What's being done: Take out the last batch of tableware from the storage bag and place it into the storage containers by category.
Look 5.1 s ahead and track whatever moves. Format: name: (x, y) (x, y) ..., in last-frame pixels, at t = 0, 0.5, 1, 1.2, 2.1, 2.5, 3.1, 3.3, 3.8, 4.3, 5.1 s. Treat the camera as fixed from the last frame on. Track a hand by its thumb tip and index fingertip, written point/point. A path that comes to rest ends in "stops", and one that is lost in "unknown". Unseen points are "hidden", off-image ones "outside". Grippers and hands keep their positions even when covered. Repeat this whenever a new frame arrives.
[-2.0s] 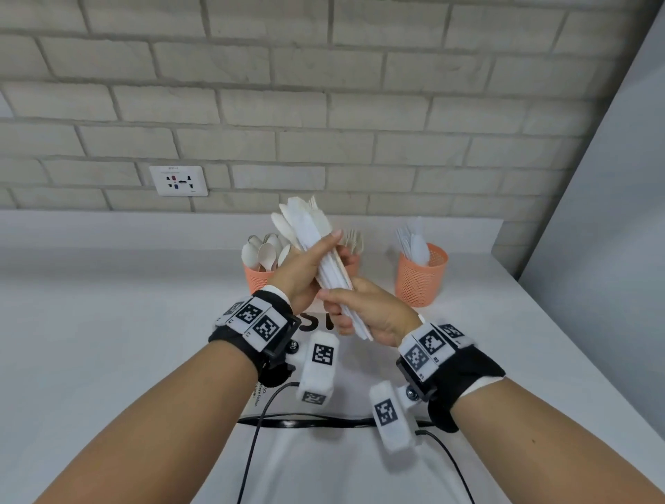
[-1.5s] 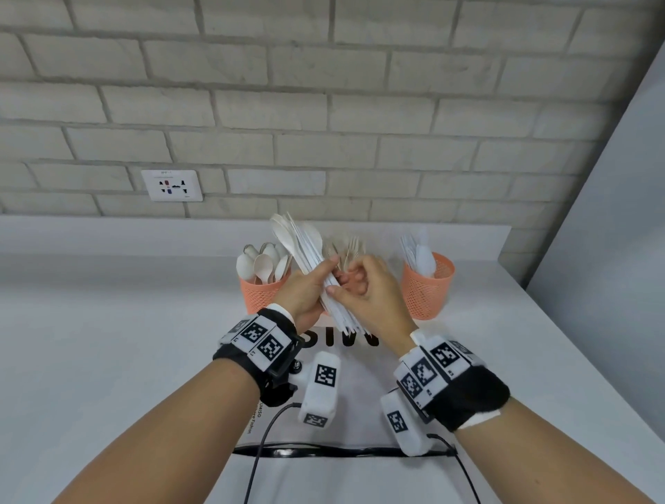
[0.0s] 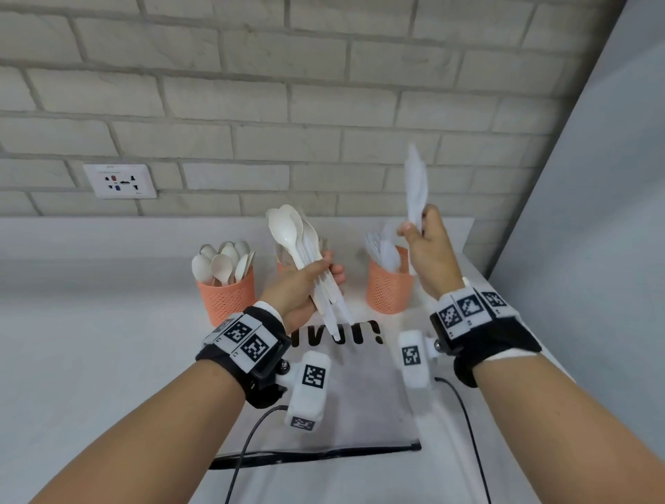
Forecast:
bunch of white plastic cutlery: (309, 265) (319, 266) (314, 267) (309, 267) (285, 268) (286, 267) (281, 265) (284, 267) (288, 268) (288, 265) (313, 266)
left hand: (332, 259)/(335, 256) (338, 262)/(343, 256) (331, 253)/(336, 256) (326, 254)/(337, 259) (301, 257)/(314, 256) (294, 256)/(308, 260) (291, 250)/(303, 249) (297, 255)/(303, 262) (305, 250)/(309, 262) (313, 261)/(319, 269) (328, 287)/(328, 260)
right hand: (405, 221)/(404, 214) (395, 243)/(393, 245) (365, 242)/(356, 229) (329, 278)/(334, 274) (311, 280)/(301, 282) (302, 312)/(293, 284) (307, 293)/(296, 282) (320, 295)/(308, 292) (304, 296)/(311, 281) (309, 288)/(301, 273) (312, 256)/(315, 263)

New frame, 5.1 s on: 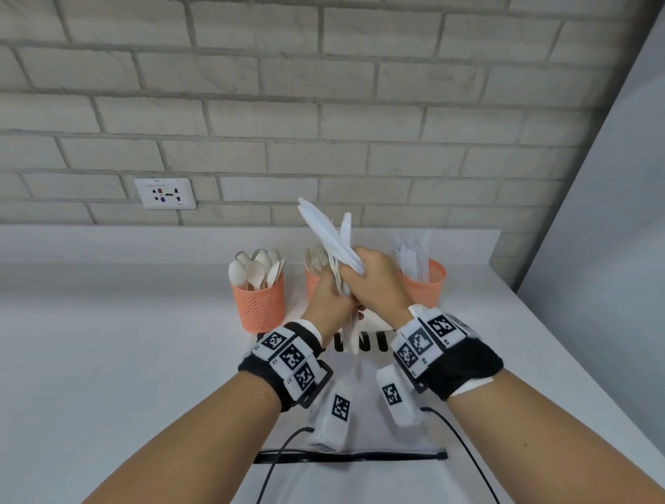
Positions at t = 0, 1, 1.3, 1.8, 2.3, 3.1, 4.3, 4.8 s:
bunch of white plastic cutlery: (342, 272) (362, 267) (358, 267) (356, 268) (315, 266) (266, 270) (298, 237) (270, 254)
left hand: (356, 293)/(355, 268) (377, 272)/(382, 263) (374, 274)/(378, 268) (372, 279)/(375, 283) (331, 279)/(330, 267) (276, 264)/(281, 267) (246, 282)/(231, 242) (272, 291)/(237, 249)
right hand: (341, 263)/(344, 269) (435, 216)/(434, 215) (420, 230)/(414, 226) (359, 216)/(359, 225) (297, 252)/(306, 247) (322, 223)/(325, 207) (308, 206)/(323, 183) (267, 237)/(278, 219)

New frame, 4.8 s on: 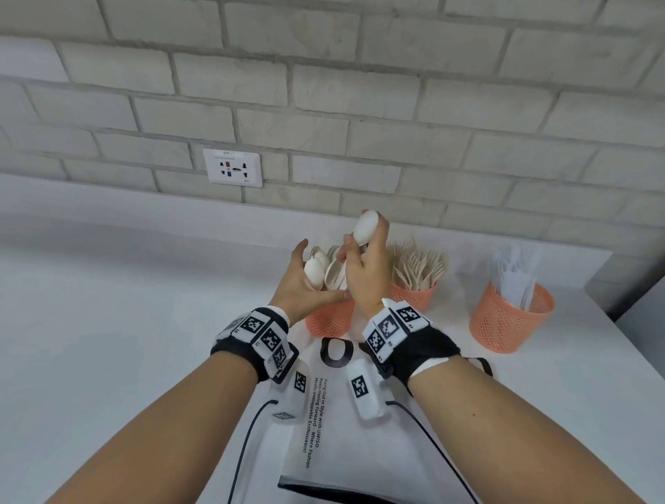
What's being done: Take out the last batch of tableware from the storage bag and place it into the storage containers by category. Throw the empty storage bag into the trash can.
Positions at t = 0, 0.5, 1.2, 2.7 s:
bunch of white plastic cutlery: (351, 255) (339, 275) hidden hidden
translucent zip storage bag: (387, 424) (387, 424) (387, 424) (369, 378)
left hand: (346, 296)/(309, 240) (344, 293)/(308, 242) (345, 294)/(304, 240) (313, 399)/(291, 388)
right hand: (351, 235)/(365, 214) (347, 258)/(338, 234) (330, 272)/(340, 239) (460, 464)/(487, 446)

